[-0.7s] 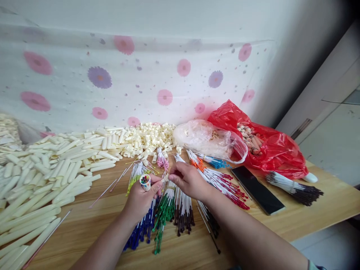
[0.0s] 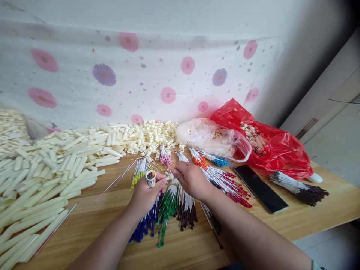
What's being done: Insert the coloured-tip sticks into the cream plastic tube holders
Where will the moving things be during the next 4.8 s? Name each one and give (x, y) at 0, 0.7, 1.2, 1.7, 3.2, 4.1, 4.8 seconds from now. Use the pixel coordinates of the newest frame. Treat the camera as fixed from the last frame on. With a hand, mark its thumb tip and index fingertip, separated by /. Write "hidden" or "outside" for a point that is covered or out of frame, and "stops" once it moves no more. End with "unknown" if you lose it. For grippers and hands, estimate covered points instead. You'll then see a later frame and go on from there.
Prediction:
cream tube holder filled with coloured sticks: (151, 178) (158, 188) (158, 183) (161, 184) (269, 130) (166, 170) (166, 175)
cream end cap with stem: hidden hidden (174, 187) (172, 185) hidden (170, 149) (172, 151)
left hand: (166, 179)/(166, 184) (163, 180)/(163, 185) (160, 180)/(163, 182) (161, 182)/(165, 183) (167, 182)/(166, 183) (168, 183)/(175, 186) (166, 186)/(175, 192)
right hand: (173, 172)/(177, 178) (172, 172)/(178, 180) (187, 187)/(186, 190) (179, 188)/(180, 191) (289, 125)/(286, 129) (169, 155)/(168, 148) (172, 158)/(173, 146)

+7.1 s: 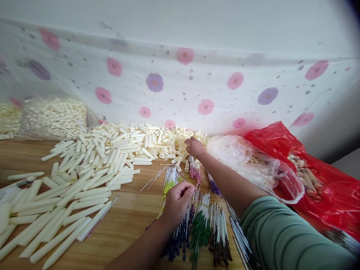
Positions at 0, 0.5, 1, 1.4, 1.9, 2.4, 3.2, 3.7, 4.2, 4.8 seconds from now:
cream tube holder: hidden hidden (186, 178) (200, 193) (199, 196) (211, 208) (212, 212) (208, 199) stops
cream slotted holder top: hidden hidden hidden (224, 184) (211, 190) (223, 205) (220, 211) (214, 196) hidden hidden
left hand: (194, 187)/(196, 192) (174, 177)/(179, 180) unknown
right hand: (185, 146)/(184, 144) (145, 154)/(147, 154) (190, 190)/(186, 184) (225, 183)/(220, 175) (216, 191)/(209, 188) (231, 194)/(216, 190) (217, 185)/(199, 171) (218, 194)/(206, 183) (206, 191)/(213, 199) (208, 189)/(211, 192)

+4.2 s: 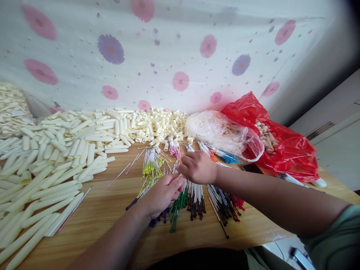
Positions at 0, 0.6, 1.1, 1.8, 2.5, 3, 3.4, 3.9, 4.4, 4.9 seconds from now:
cream tube holder: (181, 173) (182, 173) (180, 172) (167, 158) (138, 137) (113, 144) (117, 152) (164, 158) (177, 178) (180, 179)
cream slotted holder top: hidden hidden hidden hidden hidden (115, 135) (118, 141) (169, 148) (184, 179) (188, 182)
yellow-tipped stick: hidden hidden hidden hidden hidden hidden (137, 153) (178, 157) (238, 189) (201, 179)
left hand: (186, 176)/(181, 190) (183, 176)/(178, 189) (181, 173)/(177, 186) (165, 161)/(155, 161) (137, 141)/(124, 141) (114, 149)/(118, 157) (129, 151)/(128, 154) (177, 162)/(174, 162) (188, 186)/(180, 182) (189, 193)/(183, 179)
right hand: (180, 166)/(187, 171) (182, 163)/(186, 166) (183, 162)/(185, 165) (174, 162)/(177, 158) (149, 135)/(150, 134) unknown

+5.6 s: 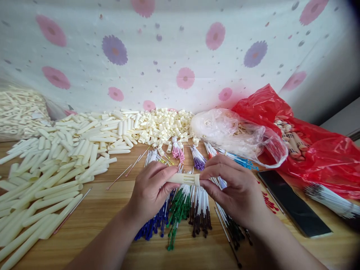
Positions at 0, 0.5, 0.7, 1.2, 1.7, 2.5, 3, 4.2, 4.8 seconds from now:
cream tube holder: (177, 178) (175, 173) (172, 173) (125, 151) (125, 150) (132, 152) (165, 169) (166, 182) (169, 182)
cream slotted holder top: (193, 180) (191, 172) (188, 171) (121, 142) (120, 141) (130, 144) (168, 160) (170, 184) (175, 185)
yellow-tipped stick: (188, 180) (186, 173) (183, 172) hidden hidden hidden hidden hidden hidden
pink-tipped stick: hidden hidden hidden hidden hidden hidden (180, 170) (218, 204) (189, 187)
left hand: (179, 182)/(179, 172) (175, 177)/(175, 167) (173, 175)/(172, 167) (139, 151)/(138, 155) (140, 151)/(139, 155) (144, 151)/(143, 155) (178, 173)/(179, 167) (176, 177)/(178, 173) (178, 179)/(180, 174)
right hand: (203, 180)/(203, 185) (196, 172)/(195, 178) (201, 173)/(195, 172) (180, 163)/(180, 167) (180, 167)/(181, 166) (180, 167)/(185, 168) (179, 172)/(183, 172) (253, 234)/(241, 217) (201, 195)/(191, 191)

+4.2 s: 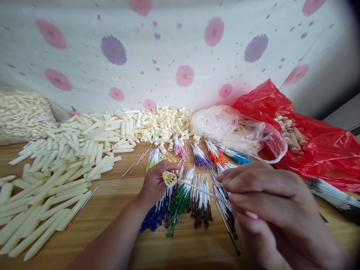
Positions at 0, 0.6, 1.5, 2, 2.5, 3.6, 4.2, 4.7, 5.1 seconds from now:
cream tube holder: (168, 178) (171, 178) (174, 171) (175, 169) (170, 160) (140, 153) (148, 152) stops
cream slotted holder top: (172, 180) (177, 181) (186, 172) (188, 168) (180, 158) (139, 146) (149, 144) stops
pink-tipped stick: (214, 196) (189, 181) (182, 172) (183, 168) hidden hidden hidden hidden hidden
left hand: (178, 173)/(180, 170) (180, 175)/(181, 170) (177, 176)/(176, 164) (179, 173)/(175, 163) (169, 164)/(168, 161) (152, 154)/(151, 157) (158, 154)/(156, 157) stops
right hand: (244, 220)/(233, 206) (200, 189)/(191, 185) (195, 175)/(187, 174) (193, 167)/(190, 172) (202, 158)/(197, 157) (191, 150)/(191, 150) (198, 151)/(195, 152) (194, 154)/(194, 156) (189, 156)/(185, 157)

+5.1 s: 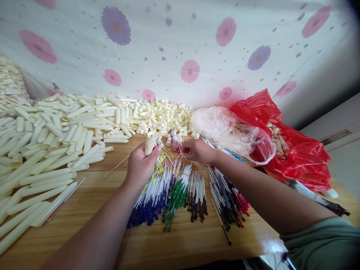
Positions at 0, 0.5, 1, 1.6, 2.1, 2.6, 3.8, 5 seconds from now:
cream tube holder: (150, 146) (148, 145) (113, 137) (111, 153) (121, 162) (120, 160) (134, 196) (162, 157)
cream slotted holder top: (152, 137) (150, 136) (108, 128) (119, 146) (131, 158) (129, 155) (135, 173) (166, 145)
left hand: (160, 148)/(156, 151) (159, 148)/(155, 151) (133, 135)/(129, 139) (115, 158)/(114, 160) (117, 168)/(115, 171) (115, 168)/(113, 170) (164, 224)/(157, 213) (174, 165)/(170, 169)
right hand: (187, 153)/(183, 153) (193, 166)/(190, 169) (174, 150)/(172, 152) (159, 146)/(159, 150) (158, 145)/(153, 147) (172, 158)/(170, 161) (205, 193)/(206, 199) (194, 147)/(194, 150)

